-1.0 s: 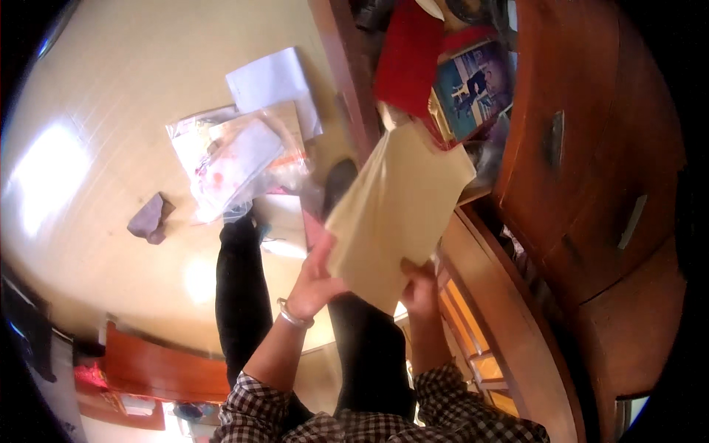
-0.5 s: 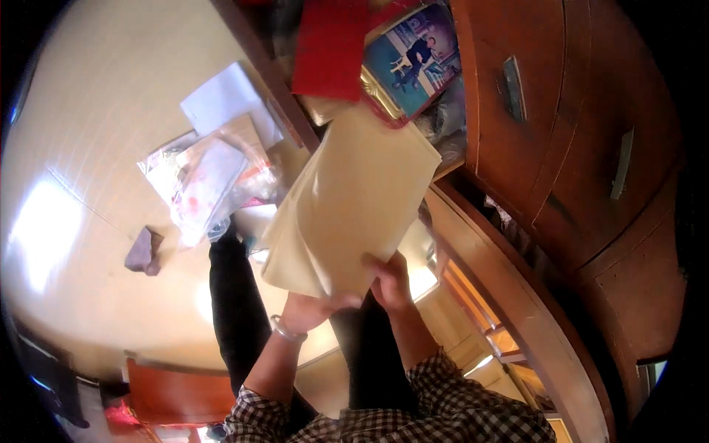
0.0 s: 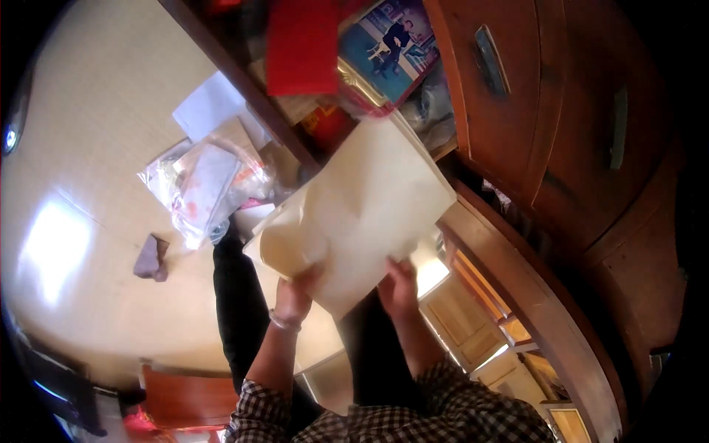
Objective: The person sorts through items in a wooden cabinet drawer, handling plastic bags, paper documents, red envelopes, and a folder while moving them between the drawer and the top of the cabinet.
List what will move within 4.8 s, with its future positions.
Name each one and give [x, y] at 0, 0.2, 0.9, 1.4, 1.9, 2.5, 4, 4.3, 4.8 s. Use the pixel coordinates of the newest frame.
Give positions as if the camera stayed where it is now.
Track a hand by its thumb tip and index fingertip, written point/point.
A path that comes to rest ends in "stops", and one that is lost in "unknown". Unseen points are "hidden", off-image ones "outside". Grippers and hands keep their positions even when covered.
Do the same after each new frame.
stack of beige paper: [354, 213] [349, 216] [301, 239] [276, 243] [271, 257] [106, 185] [111, 163] stops
red booklet: [302, 47] [302, 47] [302, 47] [302, 47] [302, 47] [302, 47] [297, 47] [406, 69] [393, 58]
gold-framed photo: [388, 50] [388, 50] [388, 50] [388, 50] [388, 50] [388, 50] [388, 50] [388, 50] [362, 44]
dark red folder: outside outside outside outside outside outside outside outside [330, 25]
left hand: [312, 271]/[315, 257] [310, 269]/[313, 257] [285, 271]/[279, 241] [247, 260]/[246, 244] [244, 277]/[245, 265] [162, 250]/[158, 231] [307, 259]/[305, 245] stops
right hand: [385, 265]/[383, 250] [406, 229]/[396, 216] [335, 276]/[342, 251] [291, 291]/[281, 281] [294, 323]/[295, 311] [282, 318]/[279, 304] [315, 76]/[337, 48] [411, 101]/[419, 89] [390, 73]/[393, 74]

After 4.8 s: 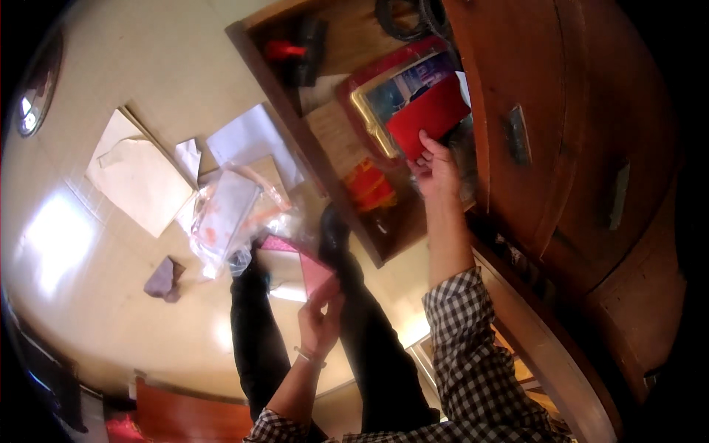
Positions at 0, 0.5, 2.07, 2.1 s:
red booklet: [428, 116] [443, 144] [452, 104] [452, 104]
gold-framed photo: [403, 102] [430, 124] [442, 93] [442, 93]
dark red folder: [388, 86] [414, 111] [428, 79] [428, 79]
left hand: [337, 297]/[335, 285] [338, 295]/[338, 281] [359, 302]/[356, 288] [360, 302]/[358, 288]
right hand: [424, 131]/[425, 130] [445, 156]/[437, 147] [451, 120]/[463, 116] [448, 119]/[466, 112]

